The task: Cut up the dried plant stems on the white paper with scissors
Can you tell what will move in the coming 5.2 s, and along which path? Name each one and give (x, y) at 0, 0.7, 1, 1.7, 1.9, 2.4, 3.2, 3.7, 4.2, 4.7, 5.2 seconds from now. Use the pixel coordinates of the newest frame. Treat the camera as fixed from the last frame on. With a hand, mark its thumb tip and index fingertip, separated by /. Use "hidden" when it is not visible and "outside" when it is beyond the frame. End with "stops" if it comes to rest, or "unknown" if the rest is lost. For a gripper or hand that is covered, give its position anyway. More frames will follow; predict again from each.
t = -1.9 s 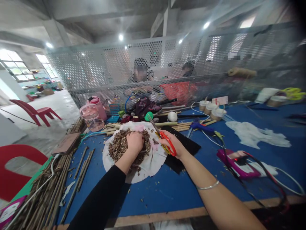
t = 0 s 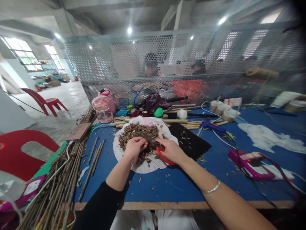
scissors with red and yellow handles: (157, 146) (169, 136) (168, 136) (168, 136) (168, 137) (169, 136) (186, 149) (162, 149) (153, 151) stops
left hand: (149, 139)/(147, 142) (145, 141)/(141, 129) (137, 137)/(138, 129) (143, 135)/(145, 126) (143, 137)/(145, 125) (132, 133)/(135, 130) (135, 153)/(137, 155) (141, 136)/(142, 140) (146, 141)/(144, 142) (146, 140)/(144, 143) (145, 141)/(142, 145)
right hand: (154, 152)/(152, 143) (163, 140)/(164, 132) (163, 140)/(163, 133) (163, 141)/(163, 134) (163, 141)/(163, 134) (163, 139)/(164, 133) (182, 151)/(185, 144) (155, 155)/(158, 143) (148, 160)/(150, 143) (146, 158)/(148, 148) (147, 156)/(149, 150)

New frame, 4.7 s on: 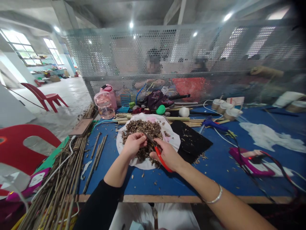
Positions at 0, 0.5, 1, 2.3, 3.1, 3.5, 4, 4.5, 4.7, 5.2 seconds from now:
scissors with red and yellow handles: (155, 146) (157, 148) (194, 147) (197, 149) (197, 149) (197, 149) (197, 149) (194, 150) (196, 151) (163, 142)
left hand: (149, 136)/(147, 139) (148, 137)/(145, 141) (159, 147)/(151, 130) (141, 131)/(139, 125) (145, 128)/(143, 123) (147, 131)/(149, 131) (143, 128)/(145, 130) (141, 126)/(143, 130) (142, 126)/(142, 128) (149, 129)/(148, 133)
right hand: (149, 153)/(151, 144) (150, 151)/(152, 147) (191, 147)/(195, 144) (149, 132)/(149, 129) (150, 131)/(150, 131) (149, 131)/(148, 132) (149, 140)/(152, 133) (194, 155)/(197, 148) (194, 156)/(198, 145) (159, 147)/(161, 134)

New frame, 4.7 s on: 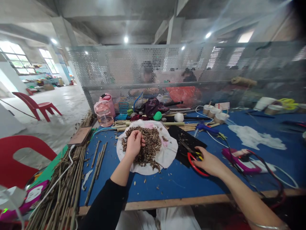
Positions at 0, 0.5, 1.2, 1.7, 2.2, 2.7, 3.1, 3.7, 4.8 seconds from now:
scissors with red and yellow handles: (193, 155) (163, 147) (161, 146) (165, 145) (173, 135) (173, 135) (177, 134) (176, 135) (174, 134)
left hand: (142, 132)/(142, 134) (149, 135)/(148, 139) (151, 139)/(150, 142) (145, 133)/(142, 137) (157, 137)/(154, 131) (149, 138)/(152, 135) (150, 131)/(152, 127) (148, 131)/(148, 127) (153, 138)/(154, 140)
right hand: (192, 160)/(195, 149) (159, 152)/(160, 139) (155, 155)/(154, 140) (158, 148)/(159, 138) (166, 139)/(167, 132) (166, 139)/(166, 132) (169, 135)/(170, 130) (168, 135)/(170, 131) (168, 138)/(168, 132)

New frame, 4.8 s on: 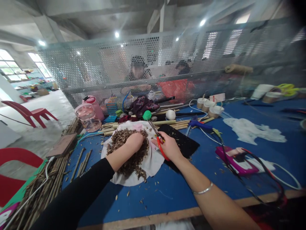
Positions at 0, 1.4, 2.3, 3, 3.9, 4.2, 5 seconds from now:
scissors with red and yellow handles: (159, 137) (151, 143) (149, 148) (145, 155) (146, 155) stops
left hand: (140, 141)/(142, 143) (120, 137)/(123, 134) (125, 141)/(120, 130) (129, 145)/(117, 129) (127, 142)/(130, 144) stops
right hand: (154, 140)/(155, 133) (148, 148)/(149, 141) (144, 152)/(146, 143) (141, 161)/(142, 152) (141, 159)/(142, 155) (141, 160)/(142, 151) (141, 162)/(143, 152)

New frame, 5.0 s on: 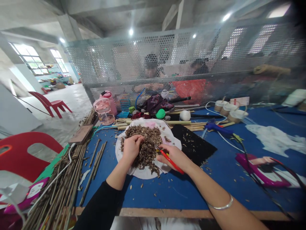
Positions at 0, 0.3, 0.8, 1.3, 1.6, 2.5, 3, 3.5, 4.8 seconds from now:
left hand: (142, 138)/(144, 139) (142, 138)/(145, 139) (140, 135)/(142, 136) (145, 138)/(147, 140) (145, 140)/(147, 143) (143, 139)/(145, 137) (141, 138)/(142, 137) (144, 144)/(145, 144) (146, 140)/(141, 132)
right hand: (156, 158)/(157, 149) (155, 158)/(157, 149) (156, 157)/(157, 150) (155, 157)/(158, 156) (154, 156)/(162, 160) (158, 152)/(159, 147) (159, 151)/(159, 146) (158, 152)/(158, 145) (155, 160)/(156, 144)

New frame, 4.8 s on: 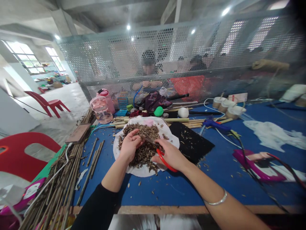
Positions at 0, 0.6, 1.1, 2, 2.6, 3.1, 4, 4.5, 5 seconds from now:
scissors with red and yellow handles: (157, 147) (157, 148) (157, 150) (162, 148) (161, 147) (158, 149) (166, 143) (167, 138) (161, 147)
left hand: (144, 138)/(139, 130) (146, 139)/(139, 135) (145, 141)/(138, 138) (136, 129)/(139, 128) (140, 132)/(141, 133) (145, 142)/(148, 144) (140, 131)/(143, 130) (142, 131)/(142, 135) (142, 137)/(142, 135)
right hand: (152, 158)/(154, 142) (152, 158)/(153, 142) (151, 158)/(153, 148) (155, 153)/(158, 141) (155, 153)/(157, 141) (151, 161)/(152, 142) (159, 145)/(159, 138) (162, 143)/(162, 135) (153, 152)/(155, 141)

